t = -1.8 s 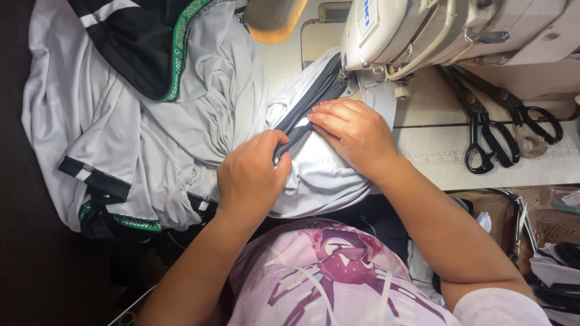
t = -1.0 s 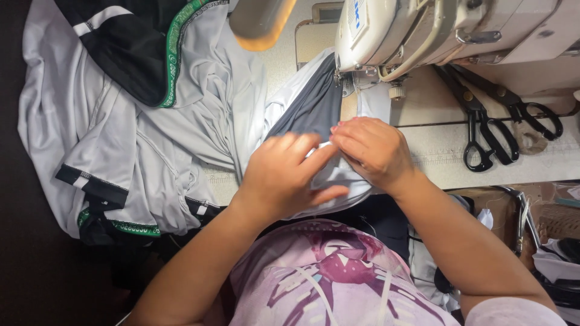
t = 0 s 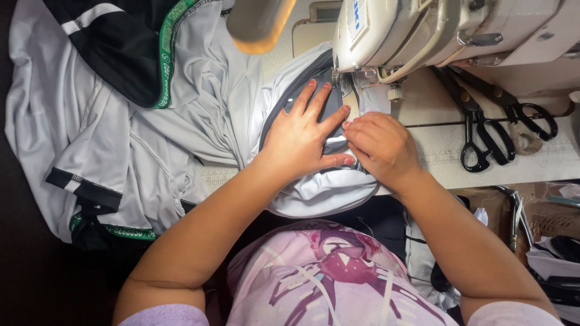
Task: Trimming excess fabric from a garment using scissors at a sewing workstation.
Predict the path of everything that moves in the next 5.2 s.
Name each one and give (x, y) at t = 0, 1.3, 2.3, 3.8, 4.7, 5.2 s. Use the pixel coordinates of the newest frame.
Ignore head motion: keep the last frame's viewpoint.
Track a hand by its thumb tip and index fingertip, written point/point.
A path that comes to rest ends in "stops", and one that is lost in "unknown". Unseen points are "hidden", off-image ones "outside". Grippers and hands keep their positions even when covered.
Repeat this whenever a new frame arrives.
light grey and black jersey with green trim: (275, 113) (282, 111) (279, 103) (278, 104) (269, 99) (273, 92)
left hand: (352, 161)/(347, 111) (300, 145)/(301, 145) (349, 172)/(344, 127) (342, 152)/(340, 131) (348, 144)/(341, 99) (343, 144)/(340, 103)
right hand: (343, 138)/(345, 135) (365, 124)/(362, 121) (344, 149)/(346, 142) (340, 123)/(339, 124) (345, 118)/(349, 123) (344, 109)/(343, 112)

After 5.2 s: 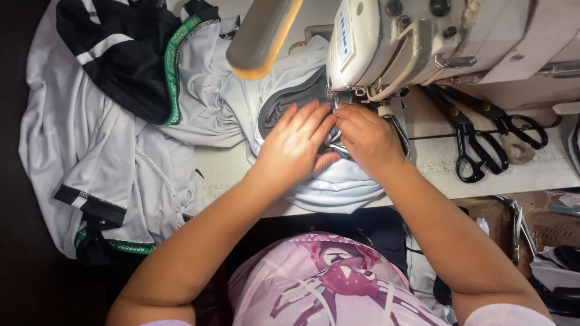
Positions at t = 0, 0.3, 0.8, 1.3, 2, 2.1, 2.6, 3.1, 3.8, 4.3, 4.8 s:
light grey and black jersey with green trim: (272, 109) (277, 105) (276, 104) (278, 105) (277, 107) (279, 108) (290, 110) (282, 100) (286, 100) (288, 102) (284, 87)
left hand: (341, 157)/(336, 118) (334, 173)/(330, 127) (349, 163)/(336, 119) (345, 163)/(345, 119) (324, 141)/(337, 122) (339, 150)/(341, 111) (343, 199)/(338, 156) (342, 169)/(337, 130) (341, 176)/(342, 131) (345, 203)/(341, 156) (340, 163)/(339, 122)
right hand: (340, 124)/(340, 126) (337, 144)/(337, 145) (341, 147)/(347, 144) (344, 131)/(344, 123) (325, 158)/(331, 156) (330, 160)/(330, 162) (342, 181)/(345, 175) (340, 149)/(343, 147) (338, 167)/(332, 160) (345, 178)/(350, 173) (340, 140)/(347, 139)

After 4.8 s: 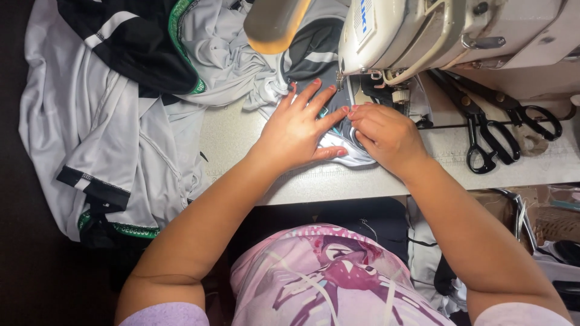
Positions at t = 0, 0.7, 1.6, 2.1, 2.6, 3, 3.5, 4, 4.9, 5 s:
light grey and black jersey with green trim: (290, 72) (315, 105) (310, 96) (315, 102) (313, 111) (327, 104) (324, 119) (318, 98) (329, 108) (328, 104)
left hand: (346, 152)/(346, 109) (320, 186)/(318, 175) (352, 173)/(345, 130) (388, 207)/(376, 155) (337, 192)/(325, 174) (310, 53)/(335, 16) (309, 196)/(306, 184) (362, 164)/(365, 105) (350, 178)/(347, 136) (350, 173)/(346, 131)
right hand: (347, 128)/(354, 128) (371, 161)/(376, 159) (349, 148)/(353, 146) (372, 102)/(377, 89) (370, 142)/(394, 152) (369, 103)/(379, 75) (329, 159)/(319, 152) (333, 172)/(334, 172) (350, 172)/(351, 164) (350, 167)/(350, 159)

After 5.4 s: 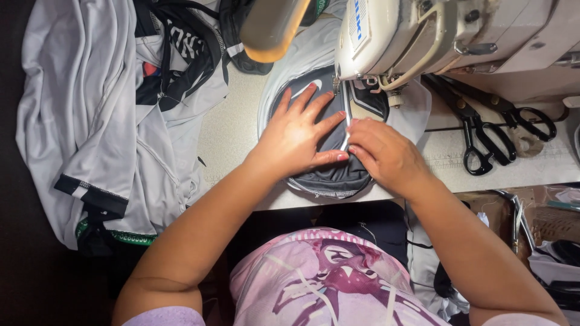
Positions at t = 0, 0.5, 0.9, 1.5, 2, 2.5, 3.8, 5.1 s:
light grey and black jersey with green trim: (326, 109) (337, 120) (329, 110) (319, 112) (325, 112) (328, 120) (330, 125) (338, 128)
left hand: (345, 159)/(341, 115) (340, 155)/(342, 136) (352, 163)/(344, 121) (331, 158)/(335, 120) (320, 151)/(333, 116) (351, 183)/(345, 148) (337, 177)/(340, 160) (349, 144)/(339, 107)
right hand: (348, 148)/(347, 137) (385, 194)/(375, 180) (348, 168)/(348, 165) (350, 132)/(336, 127) (344, 168)/(339, 166) (346, 175)/(347, 167) (359, 165)/(351, 155) (344, 141)/(346, 141)

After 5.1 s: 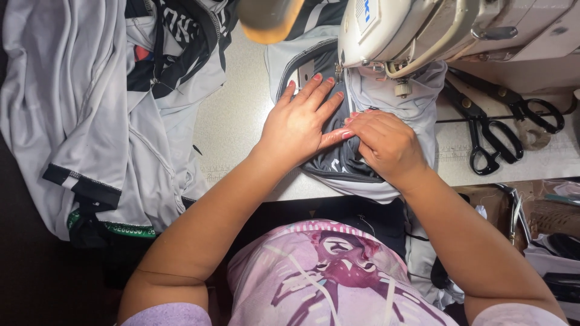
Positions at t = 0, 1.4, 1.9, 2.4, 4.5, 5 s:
light grey and black jersey with green trim: (340, 118) (350, 120) (353, 117) (354, 116) (317, 129) (317, 157)
left hand: (351, 135)/(341, 96) (357, 141)/(346, 96) (359, 130)/(344, 90) (357, 124)/(342, 83) (306, 135)/(300, 94) (290, 155)/(289, 142)
right hand: (346, 131)/(348, 131) (516, 101)/(538, 82) unknown

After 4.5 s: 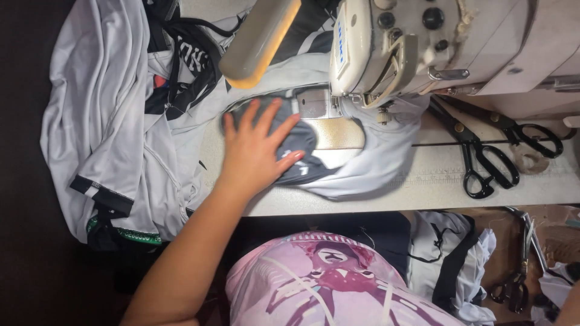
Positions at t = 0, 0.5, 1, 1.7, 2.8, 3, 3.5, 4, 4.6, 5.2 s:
light grey and black jersey with green trim: (313, 149) (310, 176) (299, 175) (291, 180) (294, 175) (291, 179) (290, 181) (287, 182) (311, 163) (321, 150)
large black tailor's scissors with brass pivot: (464, 135) (464, 135) (468, 172) (347, 186) (354, 205) (341, 221) (337, 203) (338, 198) (517, 142) (515, 138)
left hand: (302, 154)/(297, 117) (285, 174)/(284, 162) (275, 145)/(276, 153) (272, 138)/(273, 145) (259, 179)/(260, 180) (242, 174)/(242, 185) (247, 172)/(251, 183) (252, 175)/(261, 184) (304, 160)/(300, 142) (318, 134)/(307, 94)

